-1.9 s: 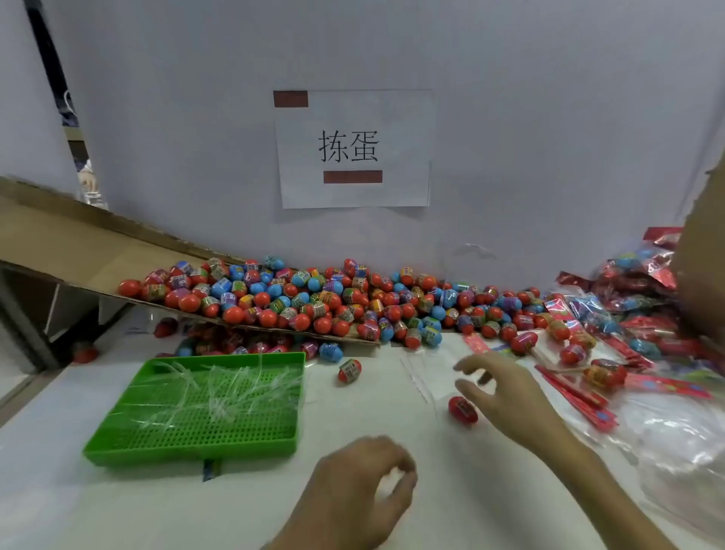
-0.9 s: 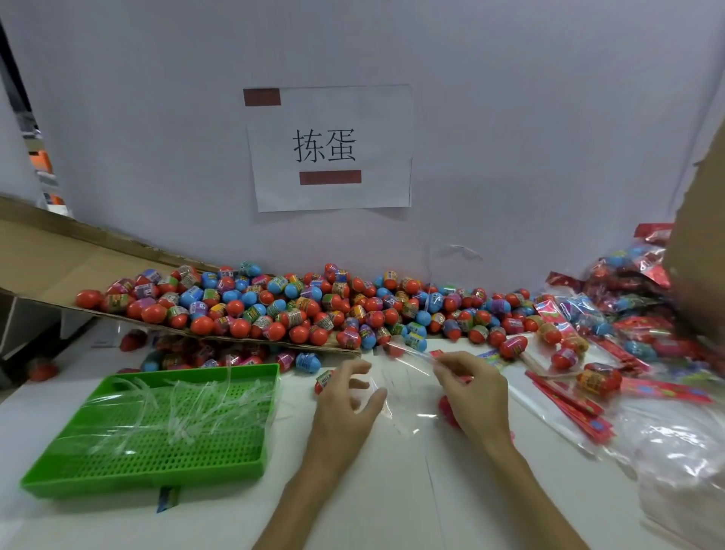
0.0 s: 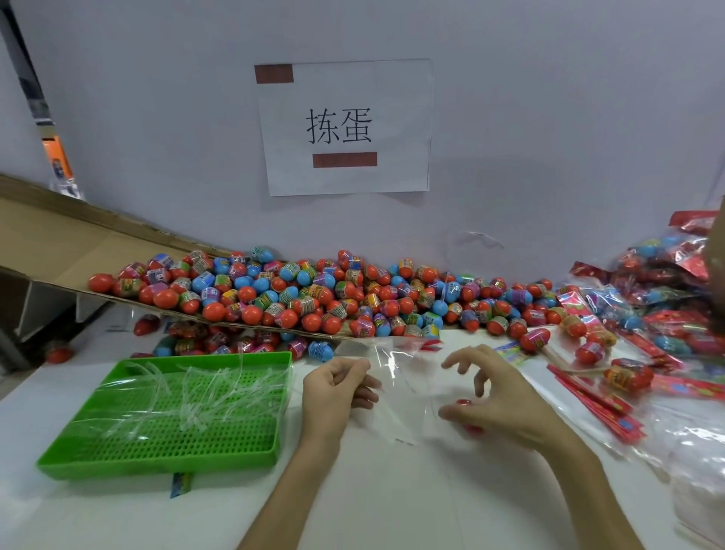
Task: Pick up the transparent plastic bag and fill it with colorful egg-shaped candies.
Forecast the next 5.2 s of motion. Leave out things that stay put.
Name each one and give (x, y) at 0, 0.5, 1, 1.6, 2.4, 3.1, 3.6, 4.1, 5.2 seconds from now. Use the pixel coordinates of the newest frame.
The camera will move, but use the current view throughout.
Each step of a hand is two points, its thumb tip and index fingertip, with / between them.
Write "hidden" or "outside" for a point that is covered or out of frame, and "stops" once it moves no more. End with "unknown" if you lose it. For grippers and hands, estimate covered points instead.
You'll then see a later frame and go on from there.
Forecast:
clear plastic bag with red header: (397, 374) (396, 366) (494, 303) (362, 341) (353, 350) (349, 352) (352, 353) (360, 359) (336, 354)
clear plastic bag with red header: (397, 399) (391, 397) (419, 391) (413, 407) stops
red egg candy with pink label: (469, 417) (442, 379) (529, 364) (429, 413) (430, 378) (430, 349) (406, 353) (368, 353) (335, 348)
left hand: (363, 363)/(367, 369) (382, 358)/(374, 381) (399, 370)/(412, 397) (380, 363)/(390, 355) (381, 362)/(389, 355) (366, 355)/(378, 348) (377, 357)/(384, 345) (390, 362)/(396, 353) (356, 352)/(369, 344)
right hand: (437, 410)/(440, 370) (400, 409)/(402, 349) (528, 326)/(524, 321) (396, 369)/(392, 365) (396, 365)/(401, 376) (412, 362)/(430, 333) (419, 361)/(416, 337) (411, 385)/(382, 358) (396, 318)/(420, 307)

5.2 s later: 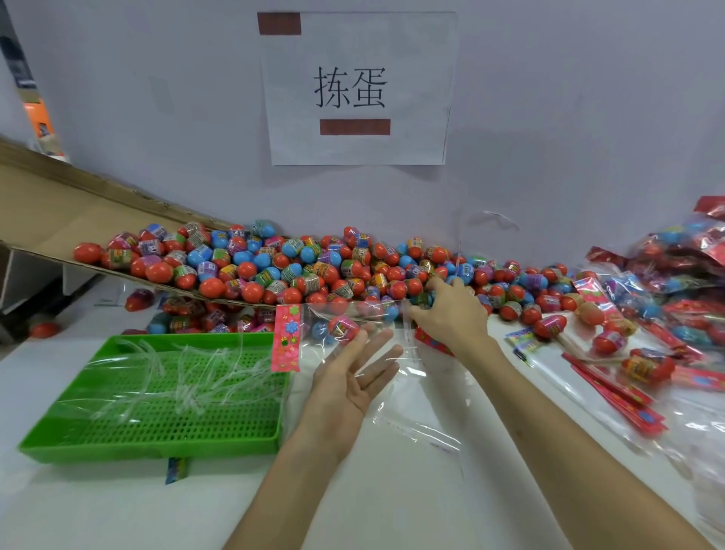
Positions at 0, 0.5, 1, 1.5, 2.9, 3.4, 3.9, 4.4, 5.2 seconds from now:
red egg candy with pink label: (343, 330) (334, 329) (331, 330) (325, 329) (325, 329) (342, 330) (335, 335) (325, 335) (335, 334)
red egg candy with dark green label: hidden hidden hidden hidden hidden hidden (372, 332) (362, 332) (367, 355)
blue egg candy with green label: hidden hidden hidden (448, 296) (410, 285) (416, 300) (410, 306) (395, 331) (367, 330)
blue egg candy with yellow-green label: hidden hidden hidden hidden hidden (444, 328) (441, 328) (423, 329) (410, 326)
left hand: (366, 335)/(378, 327) (358, 332)/(370, 324) (356, 331)/(368, 323) (349, 327)/(361, 320) (348, 327)/(360, 319) (368, 333)/(382, 327) (367, 338)/(383, 336) (359, 334)/(370, 336) (373, 339)/(385, 339)
right hand: (403, 301)/(429, 290) (403, 298)/(418, 288) (407, 307)/(407, 290) (430, 296)/(433, 276) (403, 306)/(398, 296) (408, 316)/(416, 304) (402, 325)/(410, 310) (403, 347)/(398, 317) (408, 331)/(392, 299)

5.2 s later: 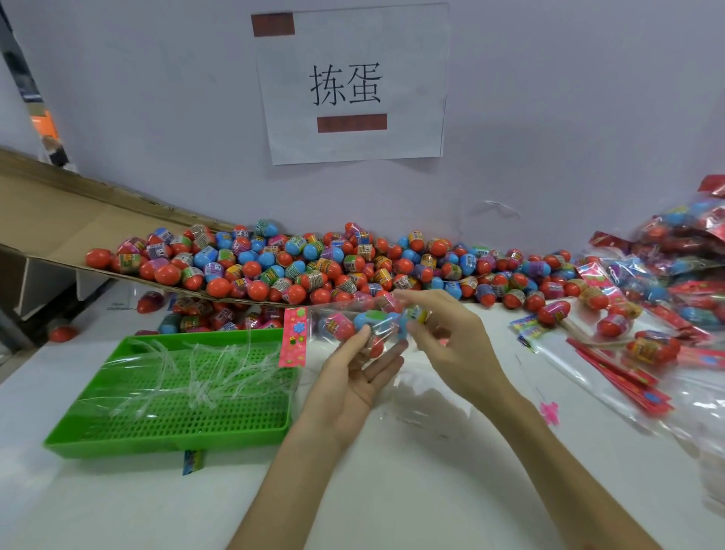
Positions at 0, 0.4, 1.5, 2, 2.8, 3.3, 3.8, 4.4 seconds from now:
clear plastic bag with red header: (348, 333) (349, 333) (356, 318) (351, 318) (343, 319) (346, 314) (341, 314) (341, 319)
red egg candy with pink label: (340, 327) (344, 327) (346, 308) (336, 307) (327, 307) (328, 303) (326, 304) (327, 310)
red egg candy with dark green label: (372, 346) (373, 345) (354, 336) (353, 335) (343, 335) (342, 332) (333, 332) (332, 338)
blue egg candy with green label: (370, 322) (369, 317) (364, 306) (357, 304) (353, 309) (356, 301) (349, 303) (352, 307)
blue egg candy with yellow-green label: (412, 316) (391, 317) (383, 319) (378, 318) (377, 318) (382, 306) (369, 326) (367, 334)
left hand: (377, 331)/(388, 330) (378, 329)/(392, 324) (386, 338)/(391, 321) (383, 340)/(390, 318) (370, 336)/(366, 329) (370, 325)/(378, 320) (362, 323)/(377, 319) (370, 331)/(378, 325)
right hand: (411, 321)/(394, 291) (404, 324)/(400, 307) (398, 323)/(390, 303) (395, 331)/(389, 303) (381, 336)/(395, 299) (401, 317)/(402, 306) (391, 326)/(378, 316) (374, 345)/(373, 320)

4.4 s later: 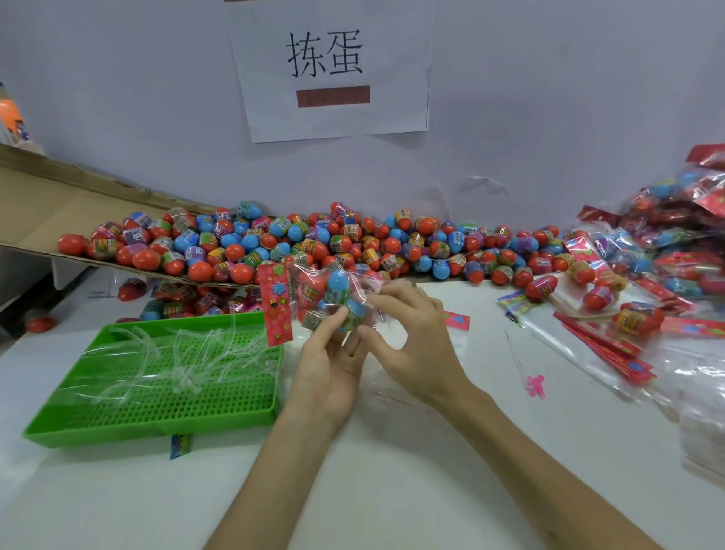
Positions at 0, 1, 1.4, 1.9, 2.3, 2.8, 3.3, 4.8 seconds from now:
clear plastic bag with red header: (326, 299) (348, 289) (382, 309) (391, 355) (398, 327) (371, 324) (373, 329) (397, 380)
red egg candy with pink label: (312, 290) (339, 276) (377, 302) (379, 358) (383, 349) (356, 345) (362, 350) (388, 389)
red egg candy with dark green label: (317, 319) (368, 317) (388, 317) (406, 364) (408, 344) (384, 340) (387, 345) (413, 390)
blue egg candy with green label: (336, 287) (363, 280) (404, 291) (415, 329) (405, 306) (382, 307) (384, 309) (398, 359)
blue egg candy with yellow-green label: (352, 314) (358, 309) (412, 296) (394, 323) (377, 315) (357, 318) (359, 320) (384, 359)
left hand: (356, 311)/(364, 305) (341, 295)/(370, 299) (295, 290)/(352, 295) (386, 314)/(401, 321) (386, 331)/(382, 291) (356, 311)/(364, 301) (348, 300)/(360, 294) (372, 328)/(387, 307)
right hand: (360, 325)/(359, 300) (372, 310)/(376, 307) (426, 274)/(424, 273) (421, 303)/(409, 301) (406, 291)/(415, 253) (384, 298)/(384, 291) (387, 291)/(384, 288) (374, 308)/(374, 298)

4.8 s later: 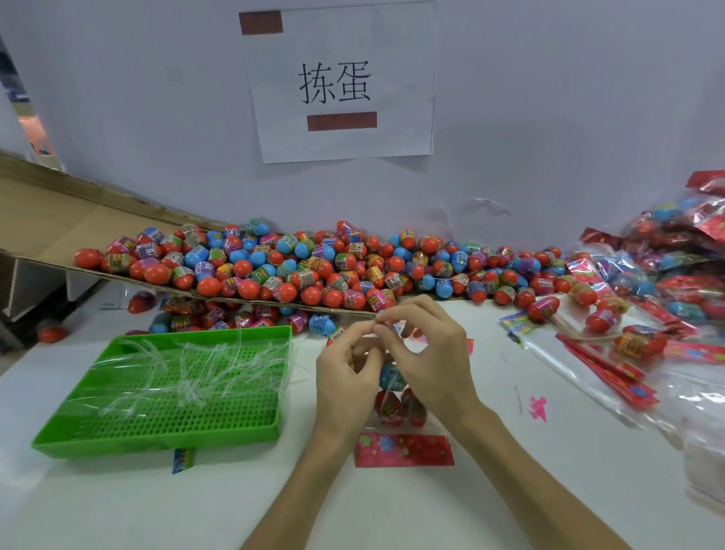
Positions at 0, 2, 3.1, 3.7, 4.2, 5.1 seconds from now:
clear plastic bag with red header: (399, 399) (399, 405) (377, 354) (380, 356) (386, 352) (389, 359)
red egg candy with pink label: (390, 407) hidden (365, 367) (371, 367) stops
red egg candy with dark green label: (415, 409) (415, 411) (389, 361) (395, 357) (398, 354) (402, 362)
blue egg candy with green label: (400, 378) (416, 380) (388, 329) (390, 327) (395, 326) (401, 331)
blue egg candy with yellow-green label: (386, 378) (393, 384) (364, 342) (364, 341) (372, 338) (376, 341)
left hand: (375, 346)/(390, 325) (373, 353)/(386, 347) (345, 318)/(350, 314) (340, 315)/(352, 311) (372, 327)/(378, 310) (368, 326)/(369, 310)
right hand: (377, 326)/(378, 317) (241, 294)/(222, 288) (391, 314)/(389, 313) (395, 310)/(393, 311) (400, 305)/(392, 293) (406, 309)/(394, 301)

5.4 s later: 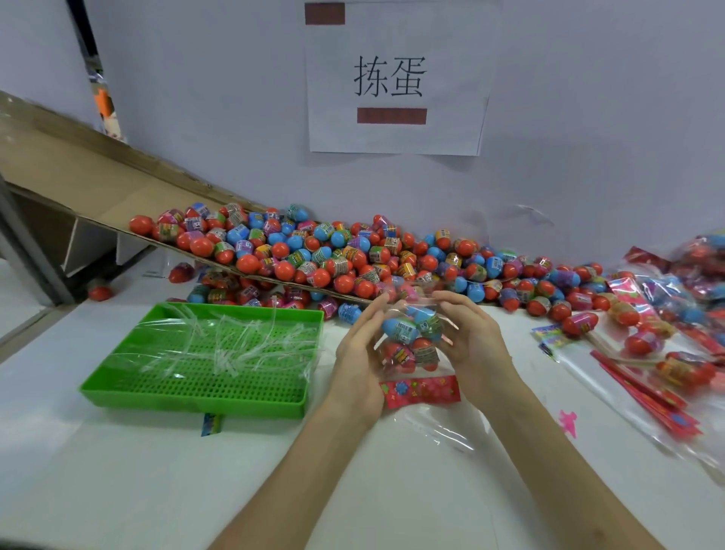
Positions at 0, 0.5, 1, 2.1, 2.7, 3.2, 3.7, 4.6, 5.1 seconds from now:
clear plastic bag with red header: (413, 346) (416, 347) (421, 350) (415, 342) (407, 333) (381, 340) (395, 332) (402, 320) (400, 314)
red egg candy with pink label: (399, 357) (401, 355) (410, 355) (403, 344) (394, 335) (376, 338) (390, 337) (393, 328) (384, 320)
red egg candy with dark green label: (426, 354) (427, 352) (438, 351) (433, 342) (423, 330) (417, 332) (411, 334) (417, 324) (414, 312)
blue egg candy with green label: (427, 323) (430, 321) (435, 320) (421, 313) (414, 303) (404, 305) (394, 307) (415, 289) (409, 280)
blue egg candy with yellow-green label: (400, 330) (402, 328) (405, 324) (393, 317) (382, 313) (356, 316) (371, 313) (386, 296) (377, 289)
left hand: (385, 310)/(393, 294) (390, 307)/(390, 315) (388, 314)/(388, 322) (398, 321)/(392, 312) (386, 314)/(376, 300) (370, 319)/(358, 310) (383, 317)/(370, 312) (379, 302)/(391, 307) (367, 300)/(391, 299)
right hand: (439, 304)/(428, 294) (440, 313)/(429, 297) (442, 316)/(449, 321) (418, 312)/(431, 316) (427, 313)/(416, 281) (361, 373)/(365, 299) (404, 305)/(402, 298) (423, 304)/(416, 302) (425, 309)/(409, 302)

